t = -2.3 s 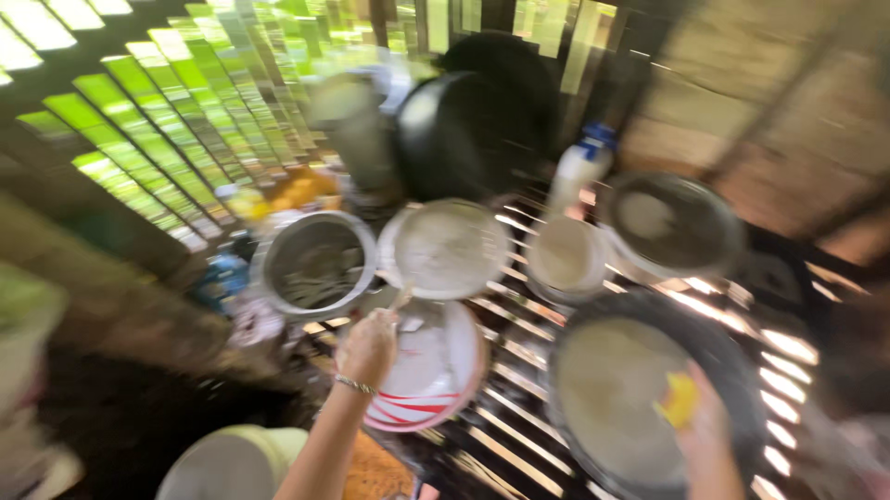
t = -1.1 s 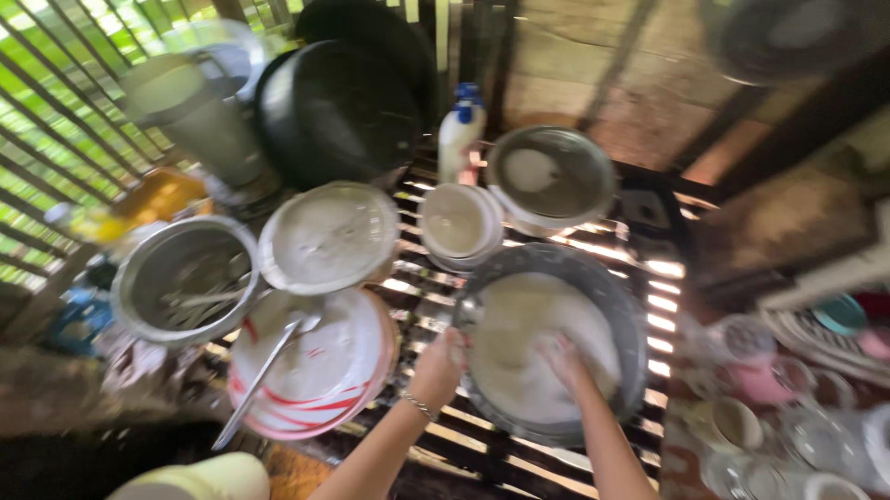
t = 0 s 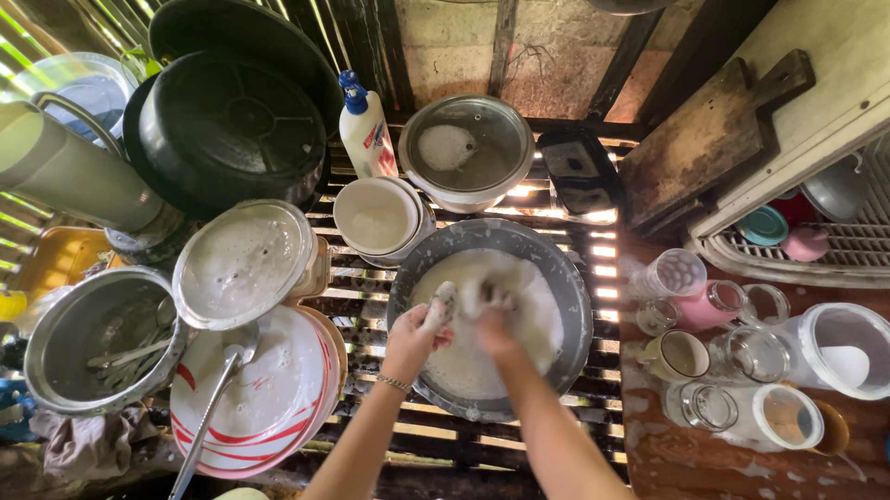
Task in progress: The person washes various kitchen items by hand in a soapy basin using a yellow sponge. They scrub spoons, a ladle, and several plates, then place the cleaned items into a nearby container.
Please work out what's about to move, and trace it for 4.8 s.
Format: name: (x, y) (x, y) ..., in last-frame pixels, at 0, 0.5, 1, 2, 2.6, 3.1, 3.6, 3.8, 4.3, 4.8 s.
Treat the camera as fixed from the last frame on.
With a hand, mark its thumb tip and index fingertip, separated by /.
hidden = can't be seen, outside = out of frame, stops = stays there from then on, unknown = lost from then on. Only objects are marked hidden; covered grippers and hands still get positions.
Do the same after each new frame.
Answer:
yellow sponge: (485, 296) (459, 316) (527, 294) (468, 336) (488, 302) (488, 308) (503, 296) (518, 309) (490, 289) (511, 321)
small metal spoon: (438, 306) (435, 310) (432, 315) (422, 311) (446, 307) (384, 321) (315, 336) (149, 369) hidden hidden
long-handled metal ladle: (214, 400) (214, 400) (214, 400) (214, 400) (214, 400) (214, 400) (214, 400) (214, 400) (213, 378) (375, 336)
left hand: (444, 306)/(451, 315) (441, 290)/(443, 290) (408, 274)/(413, 274) (389, 265)/(393, 266) (449, 314)/(455, 326) (465, 333)/(466, 328) (294, 359)/(287, 359) (139, 383)/(145, 391) (243, 388)/(232, 357) (386, 343)/(385, 334)
right hand: (463, 293)/(465, 301) (452, 285)/(436, 287) (502, 304)/(513, 306) (454, 346)/(459, 331) (478, 296)/(474, 288) (504, 265)/(496, 290) (491, 271)/(499, 275) (504, 282)/(509, 283) (469, 290)/(496, 270) (491, 333)/(493, 319)

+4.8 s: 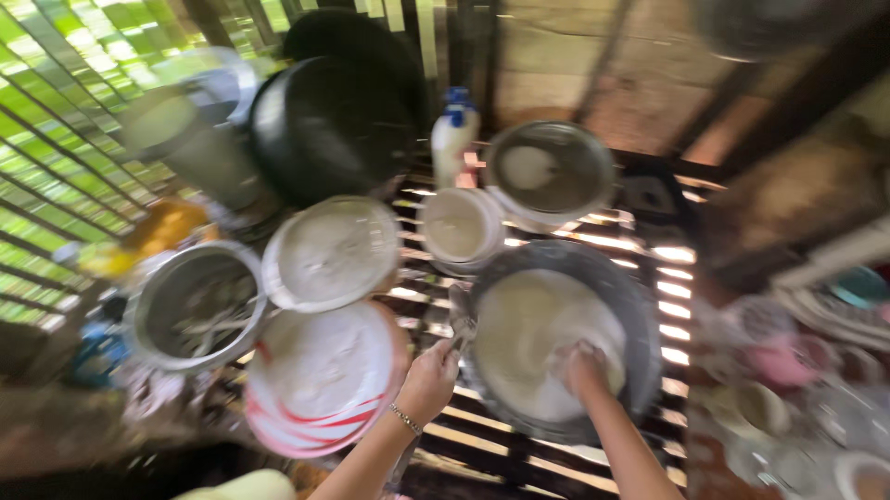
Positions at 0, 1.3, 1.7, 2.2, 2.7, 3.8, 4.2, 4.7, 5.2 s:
yellow sponge: (573, 356) (566, 311) (581, 323) (571, 347) (580, 338) (591, 310) (599, 317) (588, 314) (561, 332)
long-handled metal ladle: (452, 347) (533, 341) (510, 333) (508, 376) (523, 387) (546, 362) (552, 357) (557, 330) (539, 298)
left hand: (455, 356)/(452, 347) (541, 349)/(529, 362) (522, 317)/(527, 332) (502, 307)/(542, 348) (565, 357)/(561, 373) (553, 375)/(557, 365) (556, 371)/(561, 361) (550, 343)/(553, 334) (546, 291)/(532, 278)
right hand: (551, 364)/(554, 350) (588, 283)/(562, 290) (559, 316)/(578, 307) (567, 364)/(568, 344) (580, 296)/(582, 305) (583, 304)/(573, 301) (597, 302)/(578, 303) (597, 296)/(581, 291) (526, 342)/(545, 316)

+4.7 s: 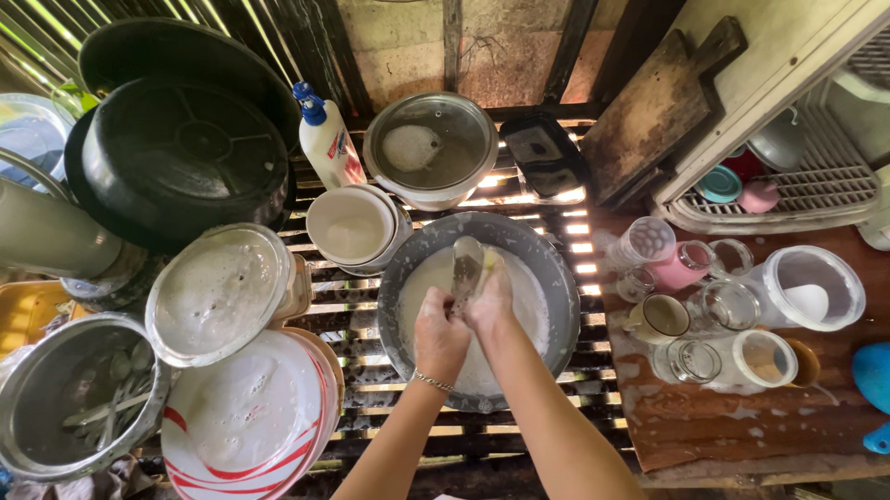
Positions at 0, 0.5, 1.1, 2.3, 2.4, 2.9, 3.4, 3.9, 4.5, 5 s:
yellow sponge: (488, 269) (475, 292) (423, 286) (459, 343) (482, 330) (465, 321) (451, 321) (422, 315) (394, 307) (473, 309)
long-handled metal ladle: (456, 294) (423, 272) (408, 292) (390, 326) (390, 328) (414, 298) (401, 289) (385, 277) (354, 259) (90, 381)
left hand: (453, 310)/(454, 300) (426, 263)/(414, 253) (368, 247)/(389, 244) (340, 262)/(352, 279) (344, 267)/(355, 282) (365, 247)/(375, 264) (335, 213)/(366, 248) (367, 270)/(396, 288) (334, 252)/(358, 276) (97, 377)/(97, 384)
right hand: (492, 250)/(475, 249) (445, 312)/(457, 282) (420, 285)/(422, 280) (454, 358)/(457, 345) (471, 344)/(473, 331) (458, 308)/(452, 308) (433, 335)/(440, 319) (411, 330)/(419, 315) (371, 322)/(386, 303) (435, 307)/(448, 291)

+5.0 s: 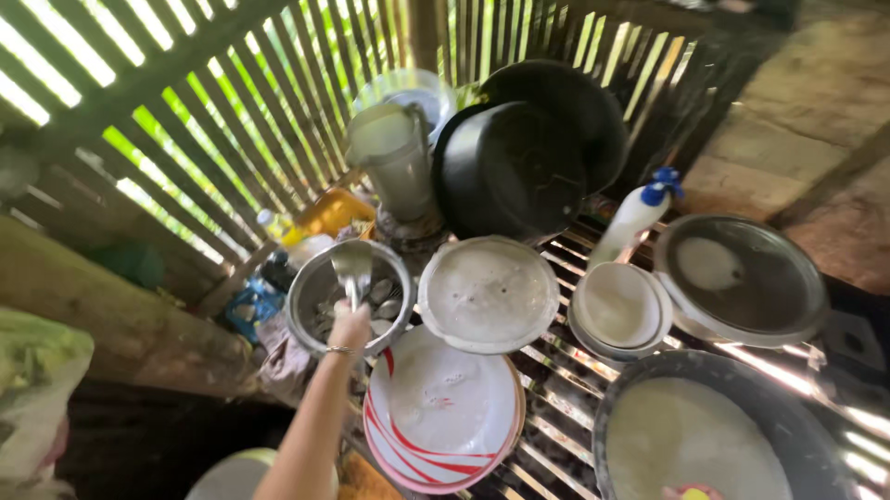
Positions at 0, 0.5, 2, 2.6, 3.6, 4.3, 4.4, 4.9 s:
yellow sponge: (694, 493) (663, 321) (741, 313) (741, 446) outside (717, 491) (718, 488) outside
long-handled metal ladle: (352, 297) (335, 319) stops
white plate with red stripes: (441, 404) (441, 404) (441, 404) (441, 404) (441, 404) (424, 416) (424, 419) (440, 485)
left hand: (363, 302)/(357, 304) (478, 234)/(476, 225) (654, 184)/(635, 167) (608, 289)/(620, 255) (436, 421)/(424, 400) (381, 450)/(337, 441) (377, 454)/(334, 445) outside
right hand: (645, 454)/(671, 449) (709, 309)/(678, 299) (759, 300)/(740, 295) (718, 434)/(754, 438) outside/(770, 491) outside/(706, 465) outside/(705, 468) outside/(695, 483)

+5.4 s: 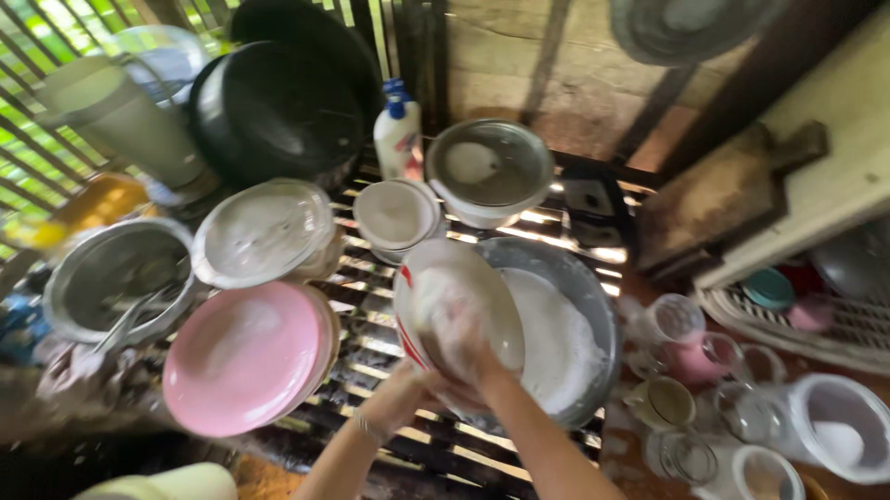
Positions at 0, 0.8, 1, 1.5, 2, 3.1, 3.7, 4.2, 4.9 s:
yellow sponge: (445, 306) (510, 299) (452, 325) (442, 321) hidden (440, 324) (437, 337) (597, 282) (521, 357)
white plate with red stripes: (456, 318) (467, 322) (453, 302) (436, 307) (400, 306) (450, 310) (462, 320) (492, 282) (422, 274)
left hand: (433, 382)/(444, 370) (423, 369)/(441, 355) (412, 355)/(430, 341) (395, 359)/(409, 350) (361, 356)/(374, 346) (415, 363)/(426, 351) (415, 371)/(426, 361) (421, 274)/(424, 273) (391, 304)/(406, 281)
right hand: (438, 321)/(438, 306) (496, 305)/(497, 292) (451, 326)/(453, 308) (429, 317)/(436, 314) (475, 348)/(489, 326) (447, 326)/(450, 309) (417, 349)/(429, 329) (575, 278)/(576, 273) (495, 369)/(507, 341)

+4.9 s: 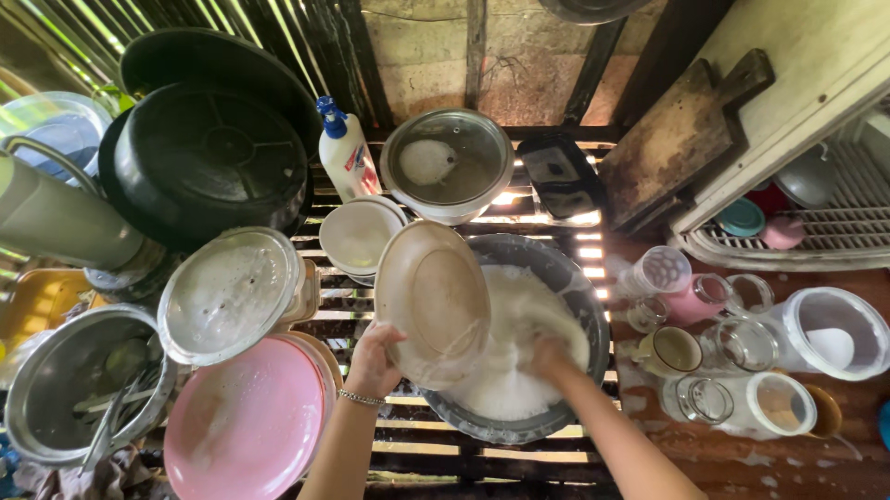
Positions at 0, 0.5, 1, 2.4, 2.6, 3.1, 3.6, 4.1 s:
yellow sponge: (537, 347) (513, 233) (479, 267) (419, 310) (482, 246) (448, 306) (437, 285) (503, 333)
white plate with red stripes: (432, 304) (472, 309) (472, 316) (457, 327) (441, 330) (442, 320) (473, 345) (421, 317)
left hand: (402, 334)/(410, 306) (423, 356)/(441, 308) (402, 313)/(435, 301) (383, 333)/(417, 321) (358, 346)/(396, 320) (373, 339)/(409, 313) (396, 355)/(426, 337) (362, 347)/(388, 320)
right hand: (515, 365)/(519, 334) (497, 237)/(504, 230) (467, 279)/(483, 253) (425, 324)/(422, 308) (467, 255)/(471, 244) (440, 315)/(442, 301) (425, 291)/(433, 272) (497, 328)/(509, 315)

